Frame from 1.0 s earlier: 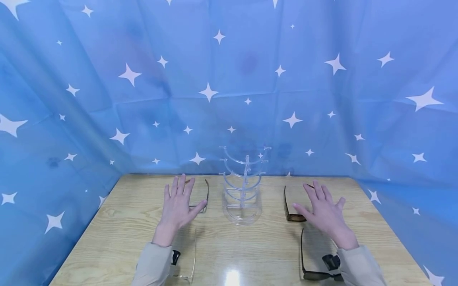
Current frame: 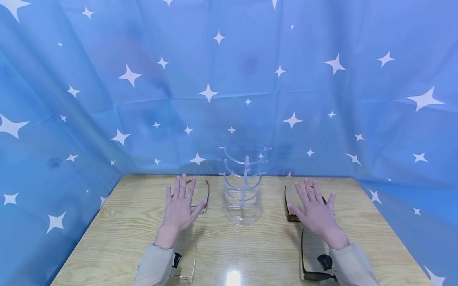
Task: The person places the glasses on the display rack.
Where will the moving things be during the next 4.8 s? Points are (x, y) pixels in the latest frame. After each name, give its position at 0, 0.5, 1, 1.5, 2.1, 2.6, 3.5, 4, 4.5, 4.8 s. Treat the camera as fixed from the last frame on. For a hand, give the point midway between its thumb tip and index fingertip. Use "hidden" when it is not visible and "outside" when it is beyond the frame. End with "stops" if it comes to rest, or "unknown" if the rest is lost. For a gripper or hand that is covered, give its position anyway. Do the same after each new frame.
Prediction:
thin gold wire-frame glasses: (180, 276) (180, 276) (180, 276) (180, 276) (180, 276) (180, 276) (180, 276) (159, 276) (160, 278) (163, 279)
left hand: (205, 190) (203, 190) (195, 191) (177, 198) (161, 212) (157, 223) (159, 243) (157, 248) stops
right hand: (299, 194) (297, 195) (287, 195) (266, 202) (245, 214) (226, 227) (204, 251) (198, 256) stops

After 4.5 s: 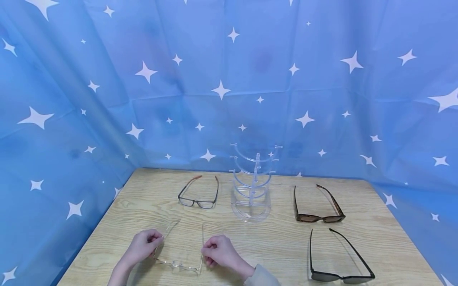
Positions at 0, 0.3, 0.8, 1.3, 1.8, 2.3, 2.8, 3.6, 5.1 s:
thin gold wire-frame glasses: (177, 264) (180, 264) (194, 262) (210, 254) (222, 249) (234, 240) (245, 231) (250, 212) (251, 203)
left hand: (168, 240) (171, 241) (180, 237) (195, 231) (207, 227) (219, 221) (229, 213) (236, 197) (238, 188)
right hand: (207, 253) (209, 253) (222, 247) (238, 241) (250, 236) (262, 230) (273, 219) (278, 199) (277, 191)

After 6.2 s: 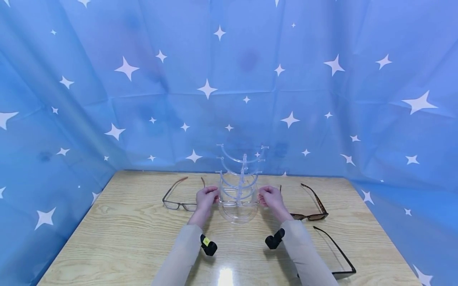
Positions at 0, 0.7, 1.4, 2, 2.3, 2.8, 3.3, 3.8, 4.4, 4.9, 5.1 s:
gray-framed glasses with orange tips: (181, 204) (181, 204) (181, 204) (181, 204) (181, 204) (181, 204) (180, 204) (181, 204) (177, 207) (175, 214) (176, 218)
left hand: (224, 190) (213, 192) (196, 195) (178, 196) (172, 194) (169, 189) (170, 187) (171, 191) (167, 195) (164, 203) (164, 206)
right hand: (265, 191) (264, 193) (244, 202) (222, 205) (214, 202) (207, 196) (205, 193) (206, 197) (205, 201) (204, 203) (204, 205)

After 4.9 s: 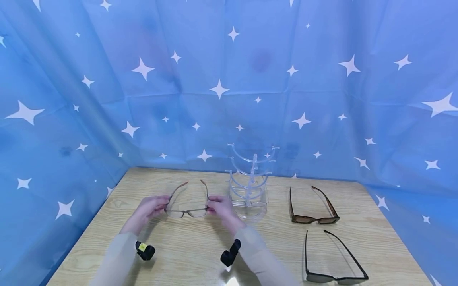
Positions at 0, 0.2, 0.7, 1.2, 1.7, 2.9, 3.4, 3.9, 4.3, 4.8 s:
gray-framed glasses with orange tips: (185, 211) (187, 216) (192, 225) (205, 230) (222, 233) (247, 219) (249, 203) (249, 191) stops
left hand: (174, 200) (175, 203) (180, 210) (192, 213) (209, 214) (231, 201) (232, 189) (233, 178) stops
right hand: (213, 201) (214, 203) (221, 211) (235, 215) (252, 221) (277, 206) (276, 190) (276, 180) stops

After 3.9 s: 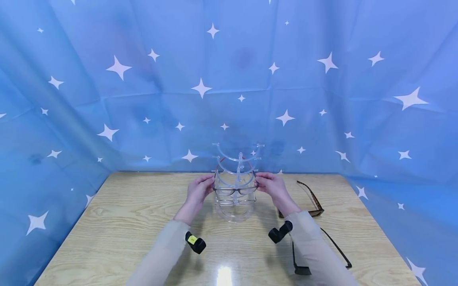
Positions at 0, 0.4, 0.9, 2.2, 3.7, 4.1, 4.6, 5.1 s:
left hand: (219, 178) (220, 176) (220, 176) (216, 180) (243, 209) (257, 218) (277, 234) (292, 245)
right hand: (262, 177) (262, 176) (261, 177) (268, 182) (292, 206) (304, 212) (321, 220) (335, 228)

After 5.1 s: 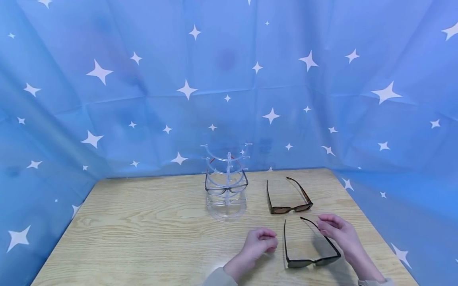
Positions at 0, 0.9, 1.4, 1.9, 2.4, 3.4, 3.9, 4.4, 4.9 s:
black sunglasses: (313, 262) (313, 262) (314, 263) (308, 260) (293, 253) (265, 233) (253, 225) (241, 212) (234, 199)
left hand: (283, 240) (292, 244) (292, 245) (285, 242) (272, 234) (245, 217) (231, 209) (219, 198) (213, 185)
right hand: (323, 221) (335, 237) (335, 241) (329, 238) (316, 230) (290, 209) (277, 199) (264, 188) (259, 177)

